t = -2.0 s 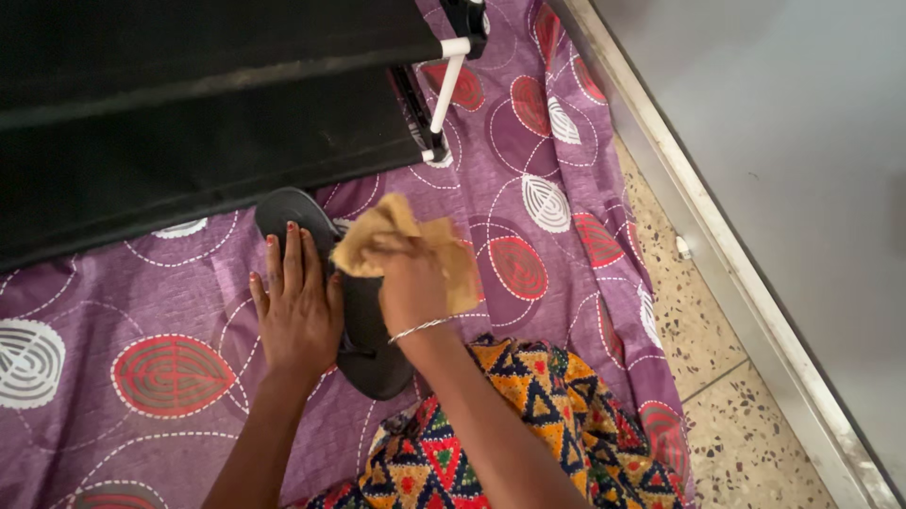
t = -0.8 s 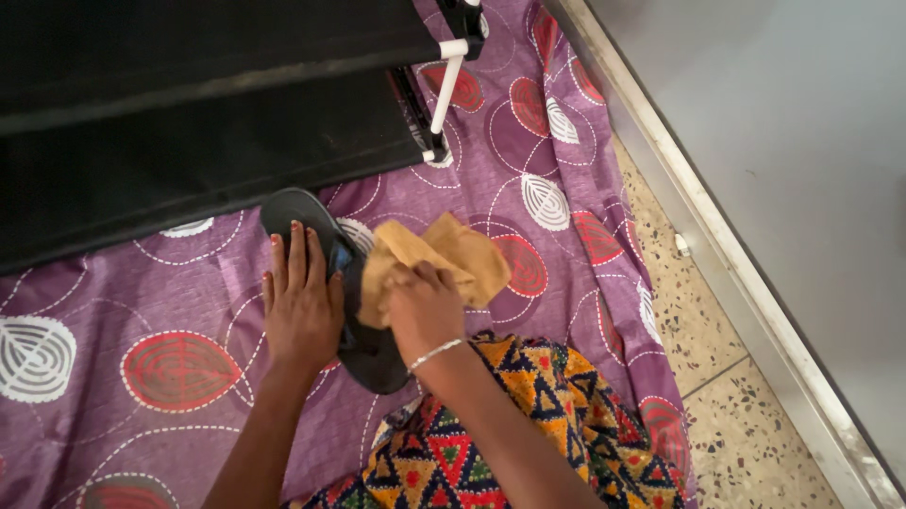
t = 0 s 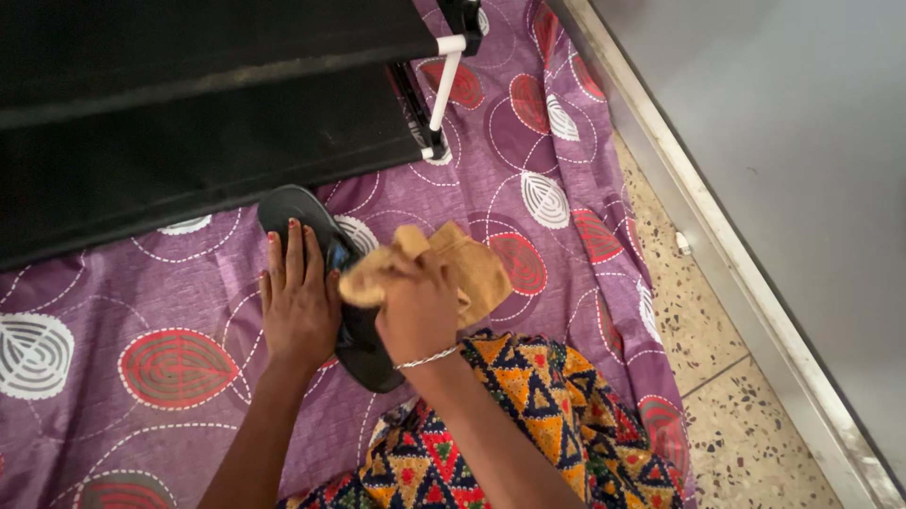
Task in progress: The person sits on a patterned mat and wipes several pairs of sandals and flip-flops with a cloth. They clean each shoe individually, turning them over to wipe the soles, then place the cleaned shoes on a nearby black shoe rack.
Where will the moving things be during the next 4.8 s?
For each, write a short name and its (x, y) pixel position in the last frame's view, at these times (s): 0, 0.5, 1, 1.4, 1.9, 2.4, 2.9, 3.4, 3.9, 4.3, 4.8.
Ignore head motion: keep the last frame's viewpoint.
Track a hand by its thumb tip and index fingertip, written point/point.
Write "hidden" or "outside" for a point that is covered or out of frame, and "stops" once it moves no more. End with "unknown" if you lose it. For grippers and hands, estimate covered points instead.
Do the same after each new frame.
black flip-flop with blue straps: (337, 288) (333, 289) (310, 284) (311, 285) (304, 287) (302, 284) (293, 283) (278, 283) (287, 276) (282, 283) (285, 285)
tan cleaning cloth: (428, 270) (414, 264) (419, 266) (411, 270) (435, 253) (426, 219) (402, 214) (388, 216) (385, 224) (317, 324) (304, 341)
left hand: (335, 270)/(306, 228) (326, 275)/(304, 225) (306, 274)/(254, 253) (313, 274)/(252, 253) (358, 325)/(296, 286) (307, 333)/(298, 286) (292, 328)/(289, 280) (290, 324)/(278, 281) (292, 368)/(256, 295) (274, 386)/(217, 300) (261, 396)/(205, 315)
right hand: (390, 299)/(367, 281) (381, 295)/(359, 283) (385, 297)/(369, 266) (393, 291)/(371, 254) (402, 275)/(392, 258) (413, 247)/(400, 203) (399, 255)/(375, 209) (396, 260)/(377, 218) (400, 274)/(379, 222) (262, 394)/(241, 381) (262, 398)/(248, 384)

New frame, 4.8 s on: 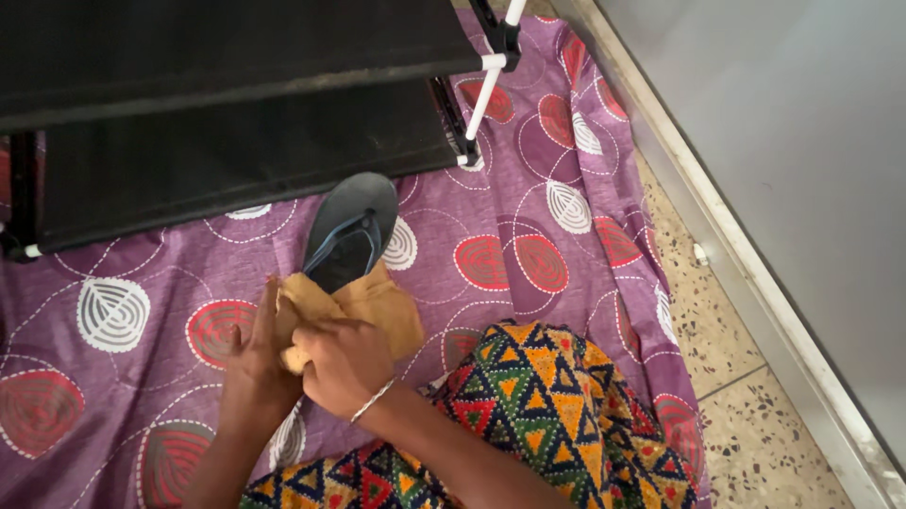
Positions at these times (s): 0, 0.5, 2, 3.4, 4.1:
black flip-flop with blue straps: (337, 263) (341, 260) (344, 268) (281, 312) (258, 314)
tan cleaning cloth: (351, 314) (338, 311) (301, 221) (211, 335) (63, 360)
left hand: (310, 362)/(271, 283) (327, 361)/(247, 284) (288, 275)/(274, 203) (196, 384)/(198, 327) (84, 373)/(74, 331)
right hand: (314, 361)/(301, 349) (325, 339)/(304, 306) (378, 232)/(378, 196) (315, 327)/(317, 284) (316, 341)/(318, 291)

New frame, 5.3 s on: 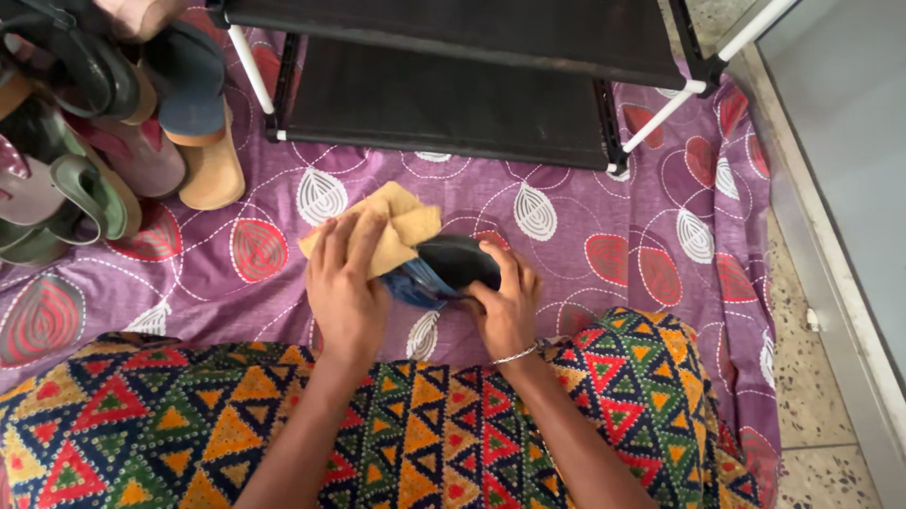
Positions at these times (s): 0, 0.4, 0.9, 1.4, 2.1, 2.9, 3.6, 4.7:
black flip-flop with blue straps: (422, 267) (429, 266) (421, 274) (407, 260) (424, 272) (410, 261) (418, 264) (402, 266)
tan cleaning cloth: (379, 228) (442, 245) (422, 242) (344, 223) (399, 236) (347, 221) (437, 258) (437, 238)
left hand: (362, 271)/(377, 210) (414, 277)/(448, 234) (391, 286)/(430, 228) (343, 266)/(361, 208) (400, 281)/(428, 228) (338, 255)/(354, 200) (426, 284)/(423, 227) (368, 253)/(375, 221)
right hand: (460, 300)/(467, 289) (471, 296)/(471, 285) (464, 300)/(462, 291) (465, 292)/(466, 284) (424, 306)/(469, 241) (431, 301)/(468, 243) (445, 290)/(464, 275) (434, 267)/(407, 229)

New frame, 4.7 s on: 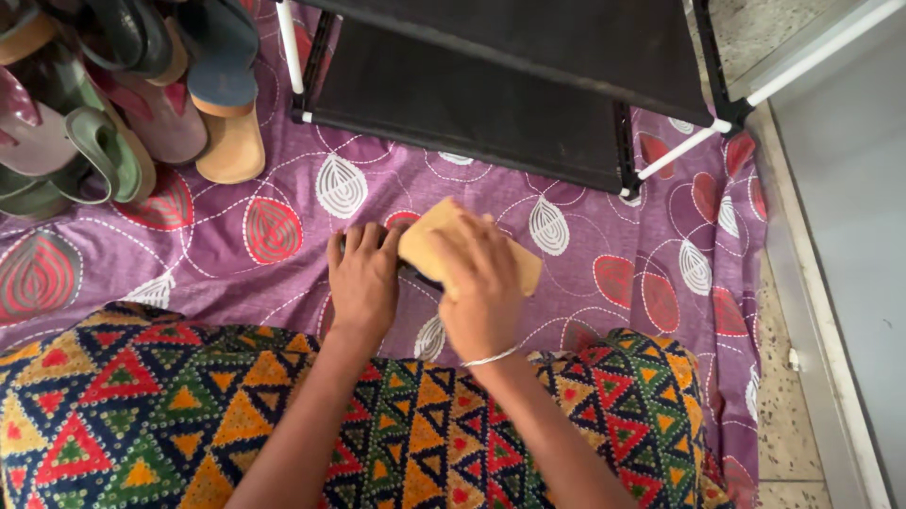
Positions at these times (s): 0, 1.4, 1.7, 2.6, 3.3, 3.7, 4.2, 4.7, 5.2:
black flip-flop with blue straps: (419, 271) (417, 252) (435, 259) (436, 266) (439, 236) (427, 228) (387, 222) (385, 229) (398, 248)
tan cleaning cloth: (464, 249) (484, 268) (532, 276) (529, 273) (497, 250) (506, 198) (445, 293) (429, 263) (485, 307)
left hand: (386, 256)/(397, 224) (417, 257)/(404, 208) (419, 257)/(404, 210) (441, 272)/(434, 244) (393, 223)/(396, 227) (389, 225)/(401, 226) (359, 225)/(374, 245) (373, 270)/(366, 216) (397, 256)/(337, 215)
right hand: (457, 278)/(436, 237) (476, 304)/(461, 262) (531, 299)/(541, 258) (533, 288)/(547, 259) (489, 245)/(505, 221) (499, 207)/(524, 170) (470, 326)/(447, 281) (424, 296)/(403, 245) (503, 321)/(500, 288)

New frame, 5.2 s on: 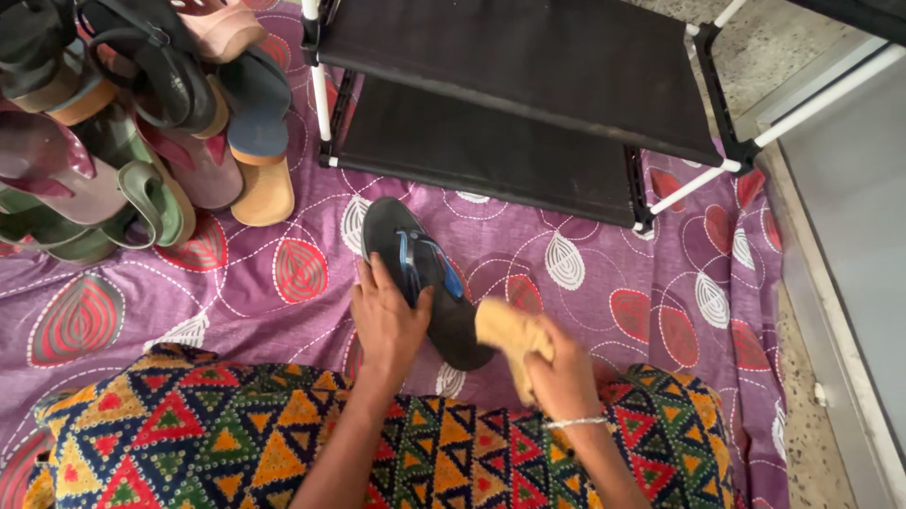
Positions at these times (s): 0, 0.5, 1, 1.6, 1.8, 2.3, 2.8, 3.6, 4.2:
black flip-flop with blue straps: (426, 284) (423, 267) (425, 277) (430, 281) (436, 283) (457, 305) (447, 317) (449, 310) (453, 312)
tan cleaning cloth: (512, 339) (441, 280) (477, 325) (483, 345) (513, 370) (545, 317) (546, 307) (550, 284) (550, 290)
left hand: (425, 292)/(369, 255) (395, 288)/(377, 253) (399, 285)/(386, 249) (413, 280)/(407, 245) (415, 282)/(412, 250) (472, 299)/(478, 275) (458, 350)/(466, 316) (466, 348)/(457, 316) (473, 342)/(456, 303)
right hand: (531, 352)/(526, 320) (411, 289)/(407, 269) (479, 358)/(446, 336) (475, 365)/(451, 352) (515, 379)/(492, 373) (567, 332)/(560, 305) (564, 322)/(565, 294) (535, 305)/(515, 291) (557, 314)/(537, 286)

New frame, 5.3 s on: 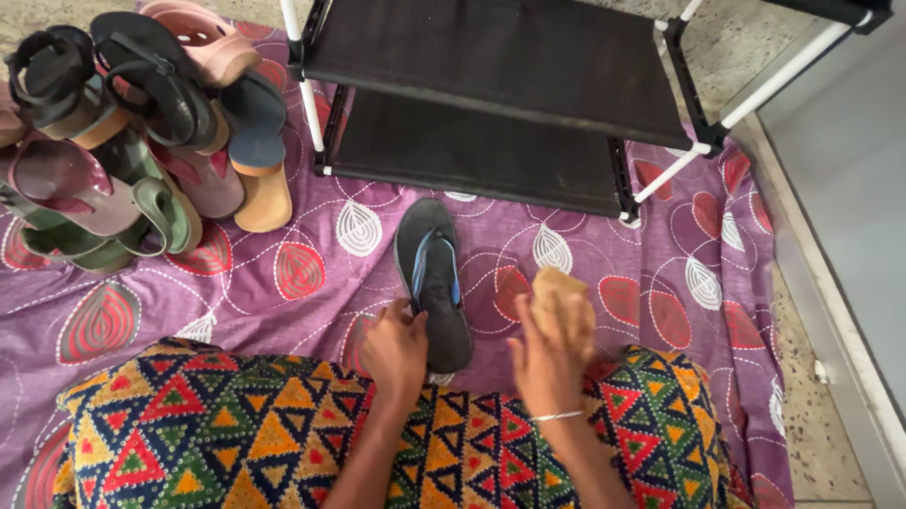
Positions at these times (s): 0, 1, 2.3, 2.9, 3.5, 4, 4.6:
black flip-flop with blue straps: (435, 284) (444, 284) (845, 12) outside outside outside outside
tan cleaning cloth: (562, 307) (532, 288) stops
left hand: (424, 315)/(407, 303) (456, 342)/(423, 297) (805, 164)/(767, 6) outside outside outside outside
right hand: (514, 340)/(523, 296) (447, 372)/(462, 316) (772, 181)/(849, 80) outside outside outside outside

